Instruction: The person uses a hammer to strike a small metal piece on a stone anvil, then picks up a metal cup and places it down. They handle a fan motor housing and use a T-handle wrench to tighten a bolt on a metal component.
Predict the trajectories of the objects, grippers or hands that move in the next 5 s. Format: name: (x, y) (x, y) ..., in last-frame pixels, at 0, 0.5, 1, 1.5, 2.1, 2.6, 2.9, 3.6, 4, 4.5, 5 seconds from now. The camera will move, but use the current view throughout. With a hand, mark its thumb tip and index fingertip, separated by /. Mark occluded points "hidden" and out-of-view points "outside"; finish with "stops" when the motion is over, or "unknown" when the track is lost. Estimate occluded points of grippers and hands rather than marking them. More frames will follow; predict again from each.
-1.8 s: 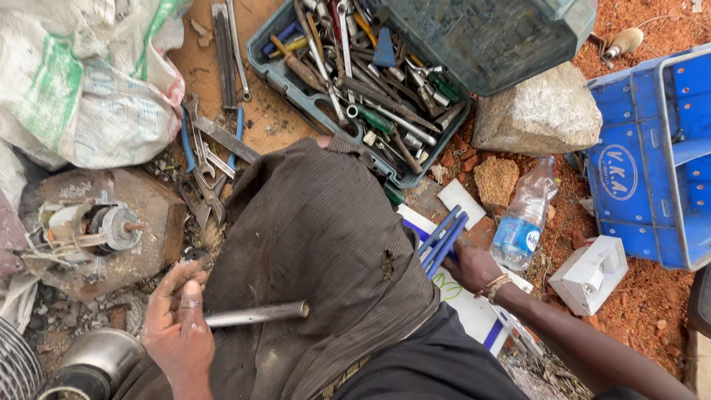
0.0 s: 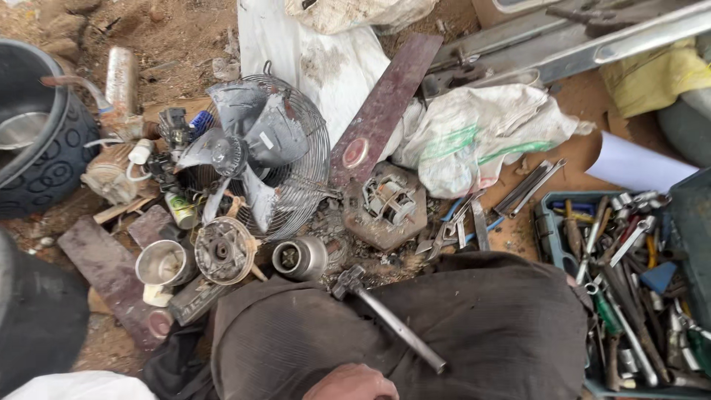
small electric motor: (389, 200) (389, 200) (389, 200) (389, 200) (389, 200) (389, 200) (389, 200) (389, 200) (388, 209) (398, 189) (398, 189)
white woven sack with green stripes: (483, 136) (483, 136) (483, 136) (483, 136) (483, 136) (483, 136) (483, 136) (483, 136) (483, 136) (481, 133) (469, 123)
left hand: outside/(388, 399) (385, 238)/(378, 227) (389, 258)/(386, 248) (429, 310)/(423, 282) (528, 339)/(527, 337) (476, 312)/(486, 301) (505, 311)/(495, 301) (402, 211)/(379, 179) (397, 203)/(383, 192) (452, 178)/(491, 182) (422, 159)/(448, 135)
right hand: (667, 365)/(688, 372) (479, 209)/(487, 199) (404, 268)/(408, 257) (419, 282)/(422, 271) (424, 268)/(430, 261) (422, 268)/(430, 267) (421, 270)/(427, 265) (415, 222)/(417, 221) (398, 237)/(399, 230) (409, 232)/(409, 232) (405, 234)/(408, 237)

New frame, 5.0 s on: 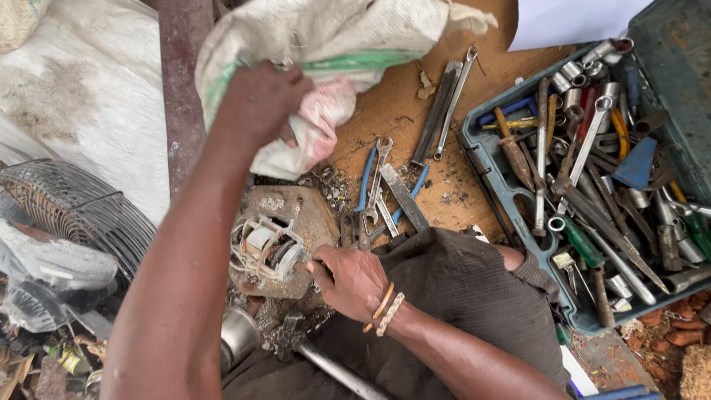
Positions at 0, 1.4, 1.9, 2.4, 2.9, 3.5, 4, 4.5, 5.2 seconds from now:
white woven sack with green stripes: (317, 67) (305, 81) (305, 83) (330, 113) stops
left hand: (292, 140)/(306, 87) (395, 73)/(425, 54) (371, 133)/(367, 104) (288, 261)/(243, 238) (271, 259)/(257, 230) (304, 268)/(262, 232) (301, 267)/(254, 233) (270, 279)/(240, 250) (247, 301)/(241, 293)
right hand: (314, 267)/(321, 266) (310, 286)/(315, 279) (302, 269)/(311, 272) (309, 272)/(315, 272) (308, 259)/(327, 262) (318, 257)/(329, 260) (313, 261)/(329, 259) (611, 399)/(620, 385) outside

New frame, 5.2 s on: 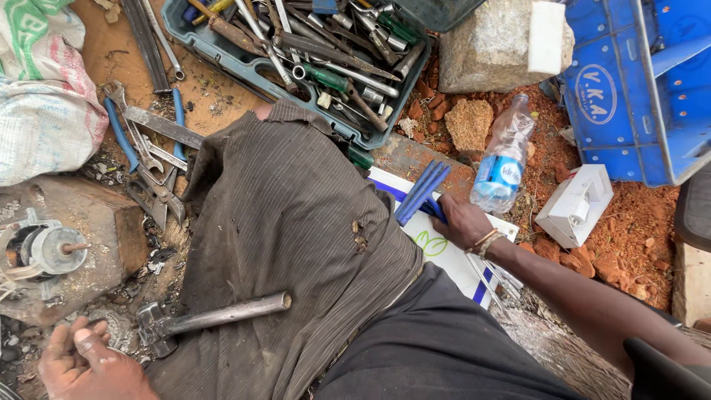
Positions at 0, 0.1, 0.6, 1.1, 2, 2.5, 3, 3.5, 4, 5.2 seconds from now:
small electric motor: (36, 249) (36, 249) (36, 249) (36, 249) (36, 249) (36, 249) (36, 249) (36, 249) (36, 249) (37, 232)
blue T-handle socket wrench: (458, 236) (458, 232) (513, 110) (502, 132) (475, 121) (475, 121) (475, 121) (485, 132) (413, 140) (150, 203)
bunch of blue T-handle wrenches: (453, 239) (454, 235) (526, 116) (502, 142) (431, 156) stops
dark L-shaped hex key: hidden hidden hidden hidden hidden hidden (429, 56) (337, 40) stops
left hand: (82, 337)/(71, 335) (80, 337)/(69, 333) (84, 336)/(72, 331) (76, 319)/(57, 314) (98, 336)/(89, 333) (96, 334)/(86, 329) (89, 334)/(82, 331) (86, 335)/(79, 330) (260, 248)/(245, 232) (97, 210)/(19, 203)
right hand: (432, 220)/(446, 209) (435, 215)/(445, 200) (550, 67)/(566, 54) (531, 108)/(533, 117) (424, 97)/(432, 81) (427, 86)/(432, 81) (469, 77)/(484, 56) (480, 145)/(462, 133) (443, 161)/(423, 144) (266, 138)/(259, 155)

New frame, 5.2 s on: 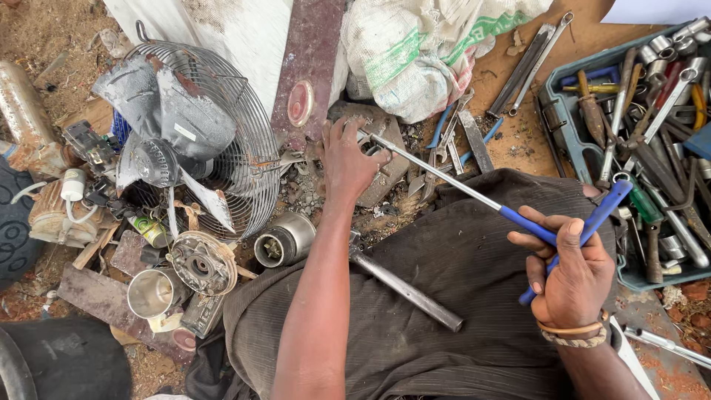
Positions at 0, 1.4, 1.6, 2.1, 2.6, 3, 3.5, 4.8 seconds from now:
small electric motor: (358, 144) (359, 145) (358, 144) (359, 144) (361, 139) (361, 128) (356, 130) (347, 128)
blue T-handle socket wrench: (500, 208) (500, 211) (499, 210) (500, 204) (503, 173) (499, 111) (501, 60) (466, 77)
left hand: (390, 157)/(362, 121) (399, 162)/(361, 124) (398, 163)/(361, 123) (398, 161)/(362, 124) (394, 151)/(362, 119) (392, 129)/(356, 111) (392, 125)/(346, 106) (365, 114)/(324, 110)
right hand: (580, 221)/(551, 223) (577, 225)/(550, 226) (578, 224)/(551, 225) (576, 211)/(550, 214) (568, 182)/(566, 182) (560, 100)/(578, 106) outside (616, 32)/(591, 59)

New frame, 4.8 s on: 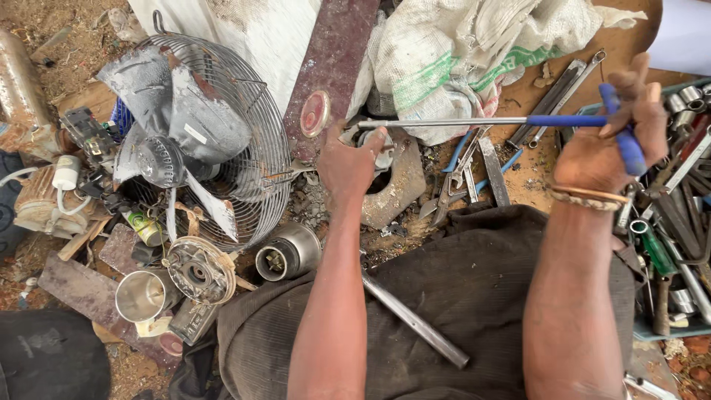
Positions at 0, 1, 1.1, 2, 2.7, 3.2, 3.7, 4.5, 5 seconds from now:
blue T-handle socket wrench: (511, 120) (535, 115) (532, 111) (529, 105) (525, 115) (524, 111) (509, 115) (520, 115) (554, 119)
left hand: (385, 132)/(341, 122) (412, 152)/(370, 126) (413, 149)/(370, 125) (410, 145)/(367, 124) (409, 148)/(366, 128) (410, 146)/(367, 126) (414, 140)/(367, 120) (412, 146)/(368, 125) (408, 143)/(390, 120)
right hand: (665, 88)/(630, 109) (607, 103)/(623, 88) (626, 75)/(645, 61) (614, 84)/(627, 76) (573, 102)/(579, 96) (566, 109)/(578, 100) (550, 104)/(552, 99) (578, 103)/(579, 97) (671, 104)/(651, 95)

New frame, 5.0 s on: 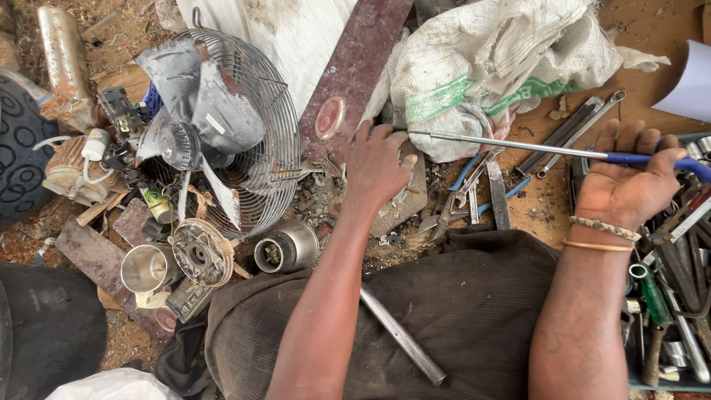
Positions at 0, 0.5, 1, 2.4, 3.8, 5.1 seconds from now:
small electric motor: (375, 158) (380, 167) (380, 167) (380, 167) (377, 174) (374, 172)
blue T-handle socket wrench: (567, 152) (535, 148) (504, 164) (500, 189) (484, 193) (486, 193)
left hand: (415, 158)/(401, 134) (402, 150)/(387, 147) (371, 186)/(373, 182) outside (398, 195)/(378, 156) (396, 196)/(375, 161)
right hand: (686, 151)/(668, 141) (630, 135)/(608, 128) (591, 138)/(569, 136) (525, 145)/(512, 152) (506, 159)/(507, 154) outside

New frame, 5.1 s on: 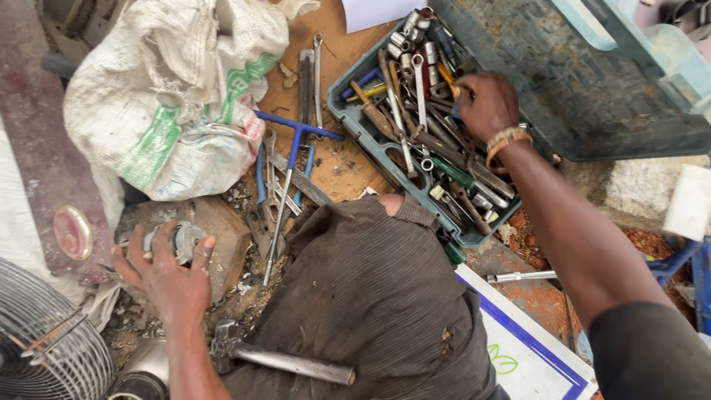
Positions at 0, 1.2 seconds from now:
small electric motor: (169, 243) (187, 238)
right hand: (453, 95)/(456, 93) (436, 75)/(452, 53)

